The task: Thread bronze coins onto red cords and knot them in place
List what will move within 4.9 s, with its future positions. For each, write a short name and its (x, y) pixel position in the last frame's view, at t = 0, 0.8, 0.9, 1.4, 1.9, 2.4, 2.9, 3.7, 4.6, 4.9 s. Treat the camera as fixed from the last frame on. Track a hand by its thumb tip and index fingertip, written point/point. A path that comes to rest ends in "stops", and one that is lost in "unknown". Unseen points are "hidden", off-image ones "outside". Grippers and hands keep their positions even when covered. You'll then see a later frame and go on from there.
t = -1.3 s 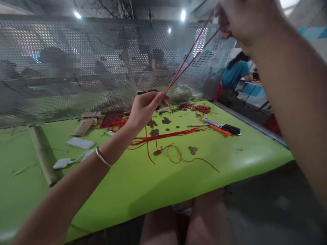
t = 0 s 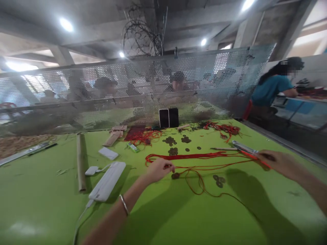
red cord: (215, 167) (212, 167) (212, 166) (211, 166) (196, 163) (209, 167) (206, 167) (207, 165) (201, 141) (192, 146)
left hand: (174, 167)/(174, 173) (172, 179)/(179, 178) (174, 174)/(177, 176) (171, 166)/(172, 171) (168, 164)/(168, 168) (174, 172)/(176, 175) (175, 170)/(178, 169) (174, 169)/(176, 166) (164, 150)/(164, 154) (153, 152)/(153, 155)
right hand: (251, 153)/(256, 155) (174, 175)/(171, 171) (175, 173)/(173, 169) (182, 163)/(184, 168) (189, 160)/(192, 165) (176, 170)/(171, 164) (180, 169)/(178, 170) (180, 165)/(180, 169) (257, 123)/(253, 130) (238, 136)/(236, 140)

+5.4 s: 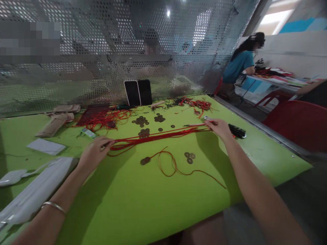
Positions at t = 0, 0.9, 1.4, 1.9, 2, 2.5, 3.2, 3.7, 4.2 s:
left hand: (114, 143)/(115, 143) (112, 145)/(114, 144) (111, 143)/(115, 136) (123, 147)/(126, 141) stops
right hand: (205, 122)/(205, 124) (206, 125)/(206, 125) (206, 126)/(205, 125) (207, 127)/(205, 125) (214, 128)/(211, 126) (210, 130)/(208, 128) (211, 132)/(209, 131) (206, 124)/(206, 125) (202, 87)/(200, 86)

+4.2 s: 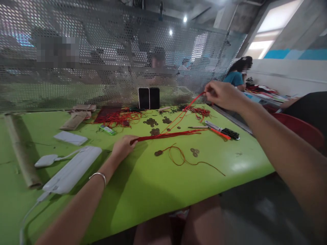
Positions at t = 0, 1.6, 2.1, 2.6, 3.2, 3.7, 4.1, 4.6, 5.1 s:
red cord: (181, 116) hidden hidden (174, 145) (181, 147) (171, 146) (170, 143) (172, 143) (165, 144)
left hand: (137, 141)/(139, 138) (139, 144)/(141, 137) (136, 143)/(140, 138) (134, 140)/(138, 139) (154, 174)/(153, 173) (125, 164)/(123, 166) (129, 151)/(130, 152) (121, 132)/(121, 134) (118, 125)/(116, 117)

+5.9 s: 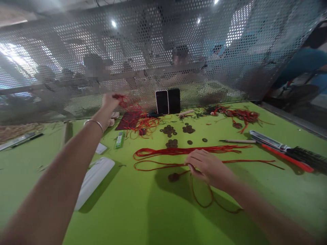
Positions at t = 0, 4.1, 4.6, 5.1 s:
red cord: (183, 165) (199, 164) stops

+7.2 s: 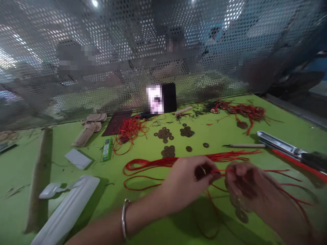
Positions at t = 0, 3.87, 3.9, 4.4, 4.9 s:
bundle of folded red cords: (179, 160) (179, 160) (179, 160) (184, 160) (187, 162)
red cord: (225, 174) (181, 162) (179, 161) (183, 158) hidden
left hand: (221, 177)/(221, 176) (122, 175)/(124, 169) (125, 169)/(126, 165) (134, 165)/(135, 163) (133, 134)/(125, 127)
right hand: (252, 169)/(237, 177) (251, 154)/(247, 153) (247, 152)/(243, 152) (235, 154)/(231, 155) (247, 167)/(238, 159)

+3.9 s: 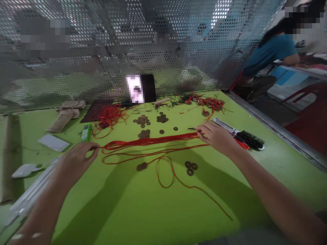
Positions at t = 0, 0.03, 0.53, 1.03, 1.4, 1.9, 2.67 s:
red cord: hidden hidden hidden hidden (103, 105) (92, 91) hidden
left hand: (98, 152)/(101, 149) (102, 148)/(103, 146) (112, 146)/(113, 147) (112, 122)/(104, 115) (102, 102)/(99, 103) (88, 77)/(82, 82) unknown
right hand: (201, 132)/(199, 132) (199, 132)/(198, 132) (194, 135)/(192, 136) (197, 142)/(193, 137) (201, 146)/(194, 140) (205, 147)/(191, 141) (197, 146)/(192, 143)

